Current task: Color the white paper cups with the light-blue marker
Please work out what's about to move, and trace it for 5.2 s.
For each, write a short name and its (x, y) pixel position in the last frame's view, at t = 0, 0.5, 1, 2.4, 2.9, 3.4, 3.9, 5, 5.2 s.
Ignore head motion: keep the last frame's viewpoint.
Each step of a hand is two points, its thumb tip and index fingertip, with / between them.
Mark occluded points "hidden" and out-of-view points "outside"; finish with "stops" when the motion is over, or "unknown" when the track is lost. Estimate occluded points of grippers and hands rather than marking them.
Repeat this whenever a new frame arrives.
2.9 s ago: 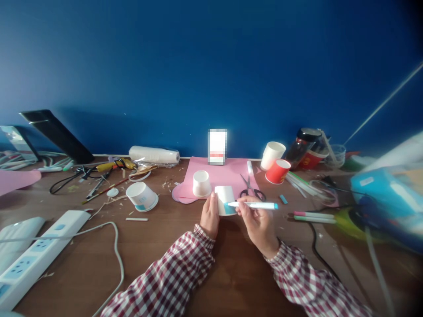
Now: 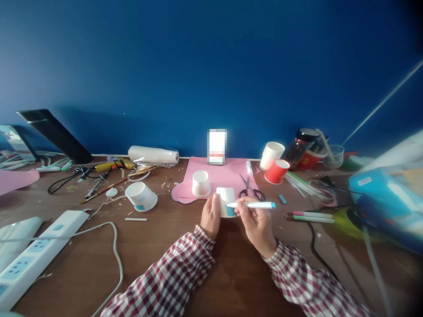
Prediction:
light-blue marker with white barrel: (252, 205) (255, 203) (256, 202) (256, 201) (256, 201) (257, 202) (260, 203) (256, 203) (256, 203)
right hand: (240, 204)/(237, 205) (244, 201)/(240, 203) (245, 199)/(241, 204) (246, 197)/(241, 205) (246, 196)/(241, 206) (246, 196)/(241, 204) (248, 198)/(244, 201) (245, 201)/(241, 202) (245, 201)/(241, 202)

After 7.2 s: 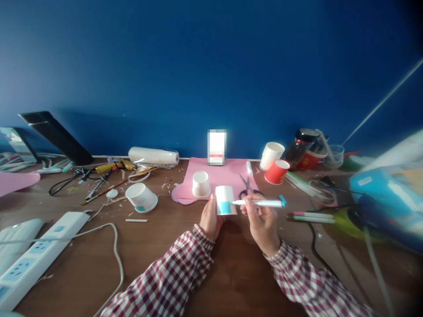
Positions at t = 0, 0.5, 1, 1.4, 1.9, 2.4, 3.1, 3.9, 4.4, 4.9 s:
light-blue marker with white barrel: (259, 203) (256, 204) (255, 204) (256, 203) (257, 203) (247, 208) (249, 206) (247, 212) (247, 210) (244, 207)
left hand: (216, 191)/(228, 196) (218, 192)/(228, 197) (217, 190)/(228, 197) (215, 191)/(229, 196) (215, 190)/(227, 195) (204, 188)/(227, 190) (239, 212)/(230, 194) (227, 201)/(226, 202) stops
right hand: (247, 199)/(243, 203) (244, 202)/(240, 204) (243, 202)/(239, 206) (245, 200)/(240, 205) (248, 197)/(243, 204) (237, 205)/(235, 196) (239, 204)/(240, 195) (235, 212)/(236, 200) (234, 210)/(236, 200) (233, 208)/(234, 196)

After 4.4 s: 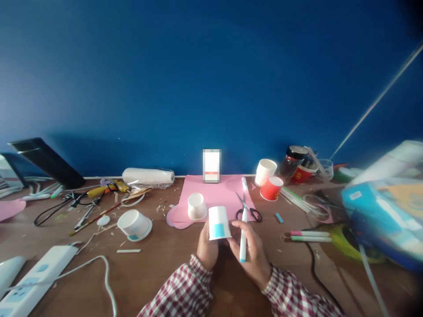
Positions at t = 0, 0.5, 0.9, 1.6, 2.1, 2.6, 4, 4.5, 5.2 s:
light-blue marker with white barrel: (244, 235) (240, 231) (238, 232) (239, 232) (244, 228) (236, 224) (257, 227) (245, 219) (244, 221)
left hand: (224, 223)/(223, 226) (223, 222)/(224, 217) (224, 223)/(225, 219) (225, 223)/(227, 219) (236, 241)/(233, 218) (204, 210)/(223, 211) (212, 211)/(223, 217) (206, 213)/(221, 213) (207, 212)/(221, 213)
right hand: (231, 236)/(232, 225) (230, 233)/(231, 219) (229, 234)/(229, 219) (229, 234)/(229, 218) (234, 229)/(236, 214) (224, 224)/(226, 218) (246, 224)/(241, 222) (240, 214)/(243, 224) (240, 213)/(242, 225)

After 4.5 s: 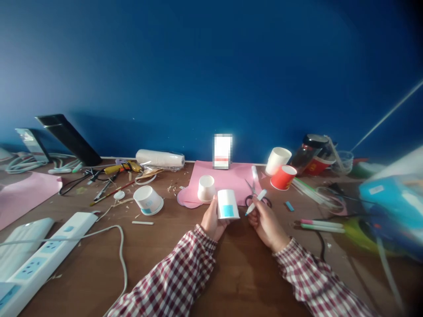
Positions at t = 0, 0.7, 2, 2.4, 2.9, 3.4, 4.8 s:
light-blue marker with white barrel: (256, 203) (255, 204) (262, 205) (255, 210) (251, 211) (263, 202) (267, 208)
right hand: (251, 197)/(253, 208) (251, 196)/(252, 209) (250, 200)/(246, 196) (244, 202)/(241, 198) (239, 205)/(239, 198) (251, 199)/(247, 193) (252, 207)/(249, 206)

